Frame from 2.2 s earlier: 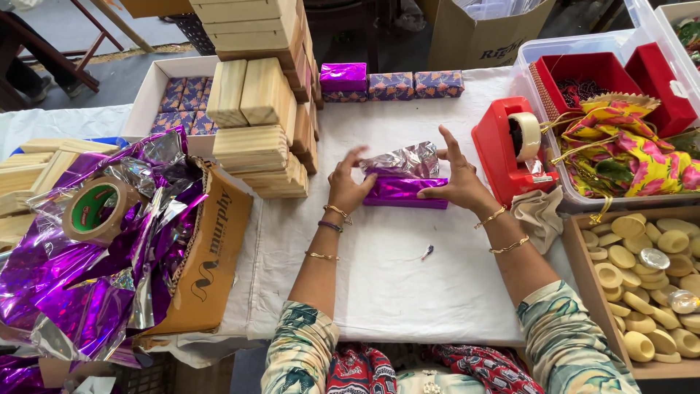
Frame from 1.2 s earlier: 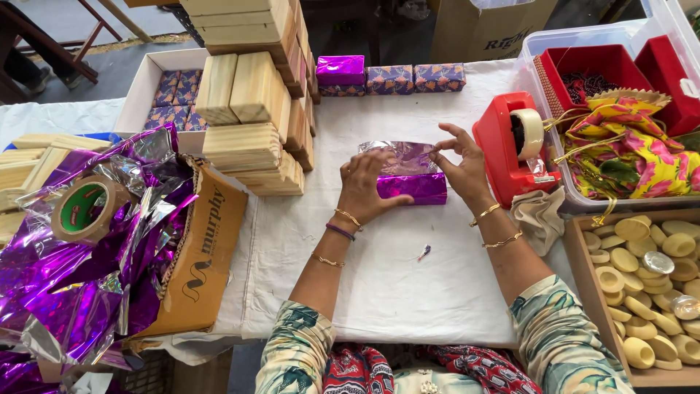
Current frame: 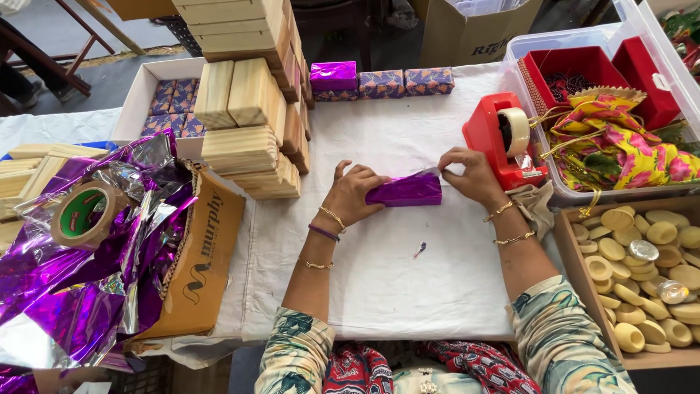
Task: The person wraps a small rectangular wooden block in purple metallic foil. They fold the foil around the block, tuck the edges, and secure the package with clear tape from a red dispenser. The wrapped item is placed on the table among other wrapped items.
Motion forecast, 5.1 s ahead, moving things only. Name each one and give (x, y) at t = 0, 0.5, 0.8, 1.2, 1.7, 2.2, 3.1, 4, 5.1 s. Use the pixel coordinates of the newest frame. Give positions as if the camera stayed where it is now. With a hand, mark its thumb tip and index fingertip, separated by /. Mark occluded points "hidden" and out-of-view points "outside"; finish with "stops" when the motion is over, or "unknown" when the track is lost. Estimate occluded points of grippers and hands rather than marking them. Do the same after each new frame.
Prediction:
small block in purple foil: (405, 190) (398, 180) (394, 177) (396, 176) (399, 176) (396, 178) (401, 175) (390, 174) (394, 176)
left hand: (385, 209)/(389, 184) (383, 193)/(386, 185) (379, 193)/(375, 190) (393, 189)/(386, 173) (389, 190)/(388, 172) (391, 195)/(371, 147) (391, 180)/(389, 177) (372, 164)/(371, 166) (390, 194)/(378, 139)
right hand: (441, 174)/(439, 168) (415, 191)/(411, 180) (411, 186)/(409, 182) (409, 187)/(409, 183) (413, 195)/(418, 188) (411, 192)/(407, 161) (410, 187)/(412, 176) (401, 187)/(400, 185) (398, 184)/(400, 155)

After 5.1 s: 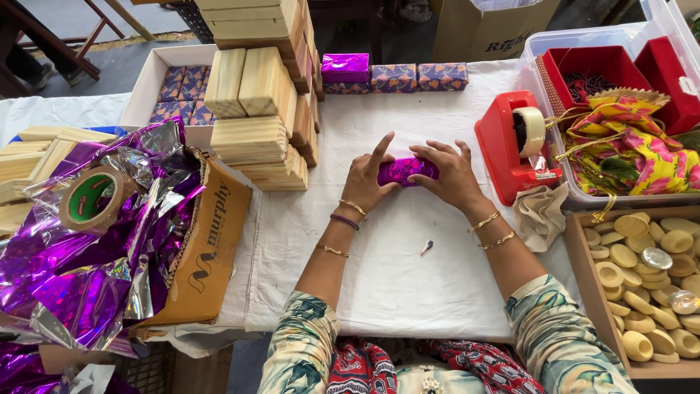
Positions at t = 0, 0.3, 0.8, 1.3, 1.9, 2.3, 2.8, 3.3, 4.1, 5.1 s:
small block in purple foil: (406, 172) (405, 174) (400, 176) (400, 173) (414, 167) (408, 172) (409, 187) (418, 184) stops
left hand: (401, 190)/(392, 133) (401, 192)/(385, 131) (403, 191)/(383, 132) (403, 192)/(381, 129) (404, 187)/(401, 164) (401, 191)/(400, 169) (405, 193)/(401, 179) (405, 198)/(407, 169) (407, 195)/(405, 186) (406, 195)/(405, 185)
right hand: (410, 180)/(413, 150) (405, 143)/(402, 130) (391, 138)/(387, 136) (414, 169)/(408, 167) (427, 180)/(424, 174) (420, 190)/(424, 153) (416, 190)/(417, 156) (433, 187)/(464, 129) (430, 174)/(428, 169) outside

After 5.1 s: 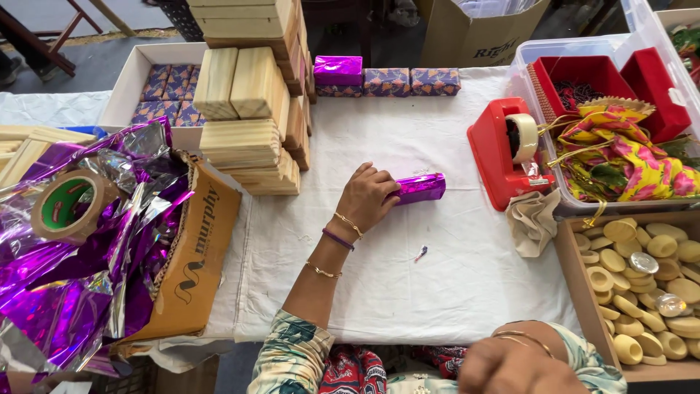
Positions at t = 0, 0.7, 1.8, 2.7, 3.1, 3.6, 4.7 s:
small block in purple foil: (416, 189) (416, 187) (416, 192) (415, 191) (416, 191) (418, 189) (402, 189)
left hand: (398, 199)/(398, 190) (402, 197)/(400, 188) (399, 197)/(399, 188) (397, 197)/(398, 189) (399, 197)/(399, 188) (400, 198)/(401, 188) (404, 200)/(394, 158)
right hand: outside (432, 234)/(432, 227) (417, 176)/(414, 178) (415, 177)/(416, 176) (415, 178)/(416, 178) (413, 181)/(412, 165) (415, 199)/(414, 164)

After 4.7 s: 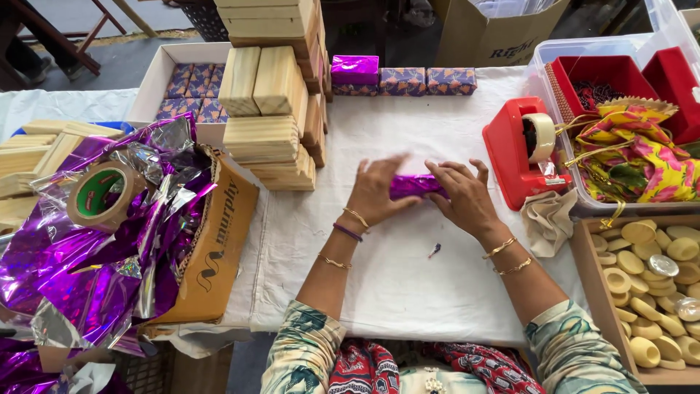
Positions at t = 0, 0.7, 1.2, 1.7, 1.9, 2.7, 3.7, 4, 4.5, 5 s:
left hand: (418, 199)/(408, 156) (400, 165)/(409, 160) (417, 174)/(413, 165) (417, 176)/(406, 153) (416, 179)/(397, 156) (414, 177)/(415, 156) (414, 182)/(419, 176) (420, 194)/(419, 181) (418, 188)/(414, 161) (418, 192)/(424, 180)
right hand: (429, 197)/(428, 163) (411, 203)/(422, 177) (414, 205)/(420, 178) (426, 181)/(427, 174) (423, 181)/(427, 176) (426, 179)/(443, 161) (426, 182)/(424, 176) (427, 193)/(429, 181) (429, 185)/(427, 181) (428, 188)/(440, 169)

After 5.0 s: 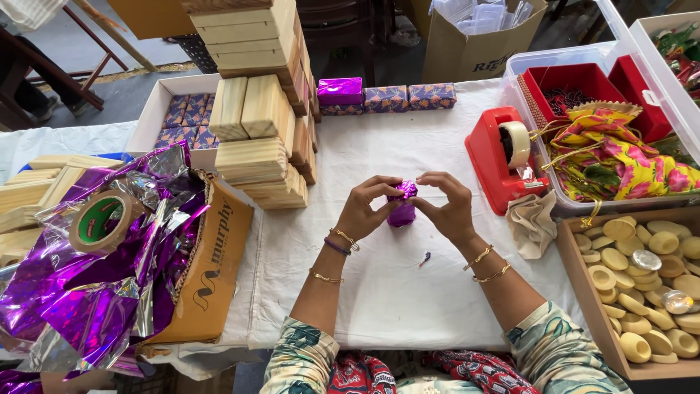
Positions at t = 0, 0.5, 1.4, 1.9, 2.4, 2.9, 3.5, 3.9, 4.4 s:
left hand: (399, 204)/(404, 193) (393, 192)/(390, 164) (399, 195)/(395, 169) (399, 190)/(395, 170) (400, 193)/(400, 173) (396, 189)/(394, 173) (392, 188)/(392, 169) (397, 196)/(401, 191) (402, 208)/(402, 192)
right hand: (408, 200)/(418, 181) (406, 198)/(415, 180) (399, 195)/(412, 170) (404, 193)/(409, 185) (405, 193)/(409, 178) (410, 190)/(403, 185) (401, 206)/(401, 191) (403, 204)/(408, 173) (403, 203)/(403, 197)

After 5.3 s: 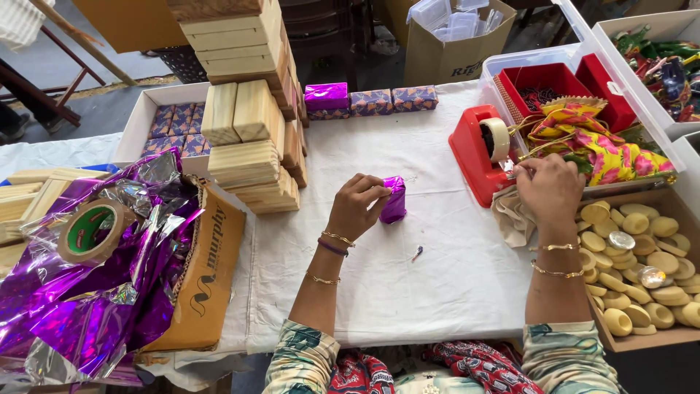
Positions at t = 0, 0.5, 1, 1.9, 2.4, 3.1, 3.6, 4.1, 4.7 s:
small block in purple foil: (393, 200) (383, 194) (392, 196) (392, 197) (390, 198) (389, 201) (392, 200) (389, 202) (408, 181)
left hand: (389, 194)/(388, 191) (367, 183)/(366, 176) (385, 190)/(385, 184) (386, 192)/(387, 188) (388, 193)/(387, 189) (388, 199)/(389, 193) (387, 203)/(387, 193) (392, 202)/(388, 177) (398, 203)/(394, 170)
right hand: (516, 167)/(521, 166) (517, 159)/(521, 160) (525, 174)/(545, 156) (517, 177)/(534, 168) (498, 190)/(519, 188) (394, 195)/(416, 187) (395, 195)/(417, 198) (390, 219)/(395, 181) (407, 197)/(411, 172)

